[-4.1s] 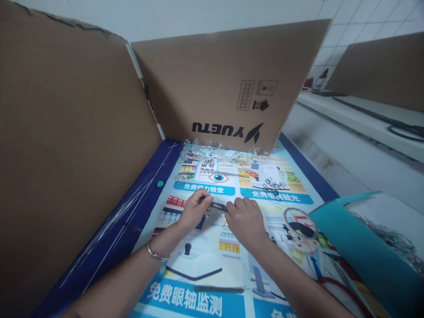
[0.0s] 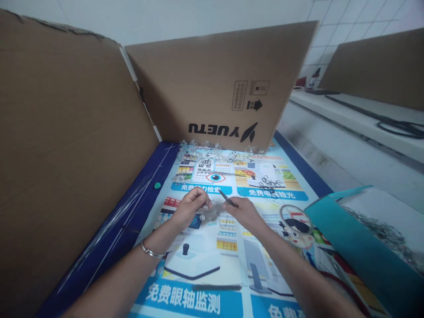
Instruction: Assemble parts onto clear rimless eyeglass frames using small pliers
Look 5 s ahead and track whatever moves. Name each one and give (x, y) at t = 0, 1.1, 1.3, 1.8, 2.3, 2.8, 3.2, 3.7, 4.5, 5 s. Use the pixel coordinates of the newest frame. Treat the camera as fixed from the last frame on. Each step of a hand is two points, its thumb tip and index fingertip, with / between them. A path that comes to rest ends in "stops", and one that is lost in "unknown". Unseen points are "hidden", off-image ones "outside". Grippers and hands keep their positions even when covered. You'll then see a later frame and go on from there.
small dark pliers: (229, 201) (229, 199) (227, 200) (226, 203) (226, 201) (227, 202) (225, 204) (225, 206) (222, 208) (222, 208)
left hand: (206, 195)/(205, 200) (210, 198)/(209, 201) (211, 200)/(213, 200) (212, 203)/(216, 206) (209, 200)/(212, 204) (210, 201)/(213, 204) (212, 204)/(215, 207) (209, 202)/(213, 205) stops
right hand: (224, 205)/(227, 211) (220, 205)/(220, 206) (218, 208)/(220, 210) (217, 210)/(222, 211) (220, 211)/(220, 210) (220, 211)/(218, 208) (218, 212)/(216, 212) (228, 208)/(227, 209) stops

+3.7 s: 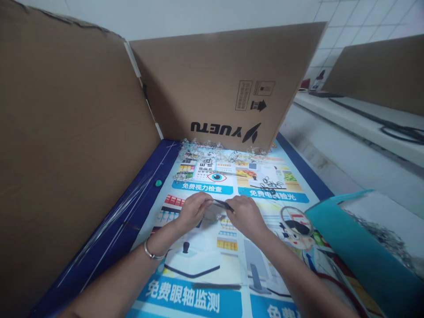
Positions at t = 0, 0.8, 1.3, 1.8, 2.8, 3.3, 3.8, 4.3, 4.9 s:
right hand: (229, 208)/(228, 209) (231, 207)/(230, 208) (229, 210)/(229, 210) (226, 211)/(228, 211) (230, 209)/(229, 210) (230, 209)/(230, 209) (230, 211)/(230, 212) (227, 213)/(229, 215) (221, 215)/(226, 218)

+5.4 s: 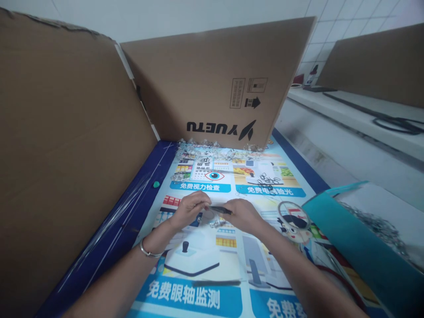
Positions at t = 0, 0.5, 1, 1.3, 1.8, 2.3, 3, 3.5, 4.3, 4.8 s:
small dark pliers: (224, 210) (225, 209) (224, 211) (224, 207) (228, 199) (227, 202) (235, 220) (235, 210) (233, 211) (230, 214)
clear rimless eyeglass frame: (212, 216) (212, 215) (212, 216) (210, 212) (208, 206) (207, 207) (208, 213) (211, 212) (210, 213) (208, 219)
left hand: (208, 203)/(210, 207) (207, 202)/(211, 206) (208, 202)/(211, 206) (206, 198)/(208, 203) (200, 189)/(201, 193) (201, 189)/(202, 192) (207, 207)/(205, 211) (209, 207)/(205, 214) (210, 206)/(208, 211) (213, 209)/(221, 204)
right hand: (221, 214)/(225, 217) (220, 214)/(228, 220) (220, 216)/(227, 222) (220, 211)/(227, 217) (224, 202)/(225, 208) (221, 207)/(221, 210) (241, 223)/(242, 221) (242, 206)/(244, 211) (241, 208)/(241, 211) (224, 221)/(223, 219)

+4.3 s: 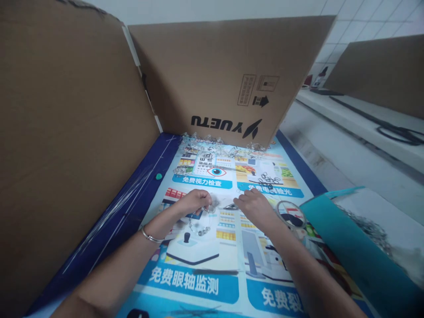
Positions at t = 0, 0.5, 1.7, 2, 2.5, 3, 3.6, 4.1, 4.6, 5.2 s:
small dark pliers: (234, 207) (232, 209) (222, 228) (226, 217) (230, 207) (232, 202) (232, 203) (231, 203) (229, 207) (230, 207)
clear rimless eyeglass frame: (213, 207) (211, 212) (211, 204) (212, 207) (208, 221) (209, 220) (212, 219) (212, 216) stops
left hand: (213, 200)/(210, 205) (216, 204)/(223, 199) (213, 195)/(212, 200) (215, 197)/(214, 202) (220, 206)/(222, 210) (218, 199)/(218, 205) (221, 203)/(219, 208) (217, 194)/(220, 199) (218, 196)/(220, 201) (220, 204)/(216, 205)
right hand: (242, 204)/(242, 207) (226, 215)/(224, 213) (229, 222)/(230, 227) (231, 215)/(230, 218) (225, 211)/(224, 212) (226, 206)/(226, 207) (228, 206)/(229, 209) (227, 203)/(228, 206) (226, 208)/(222, 207) (225, 209)/(228, 214)

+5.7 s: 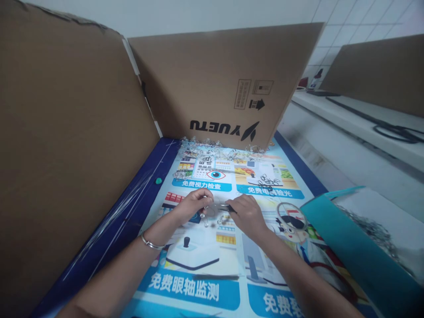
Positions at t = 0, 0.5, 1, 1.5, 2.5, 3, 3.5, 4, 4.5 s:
small dark pliers: (229, 208) (228, 208) (226, 208) (226, 212) (226, 213) (225, 211) (225, 211) (224, 214) (224, 215)
left hand: (213, 200)/(211, 201) (215, 200)/(212, 202) (214, 203)/(215, 205) (215, 205)/(216, 208) (216, 207)/(214, 211) (216, 203)/(211, 205) (216, 204)/(213, 207) (216, 207)/(213, 210) (217, 209)/(215, 213)
right hand: (232, 206)/(226, 204) (234, 206)/(228, 204) (233, 208)/(232, 211) (231, 214)/(231, 217) (229, 216)/(230, 219) (228, 215)/(229, 215) (230, 215)/(229, 215) (228, 218)/(230, 220) (225, 219)/(231, 222)

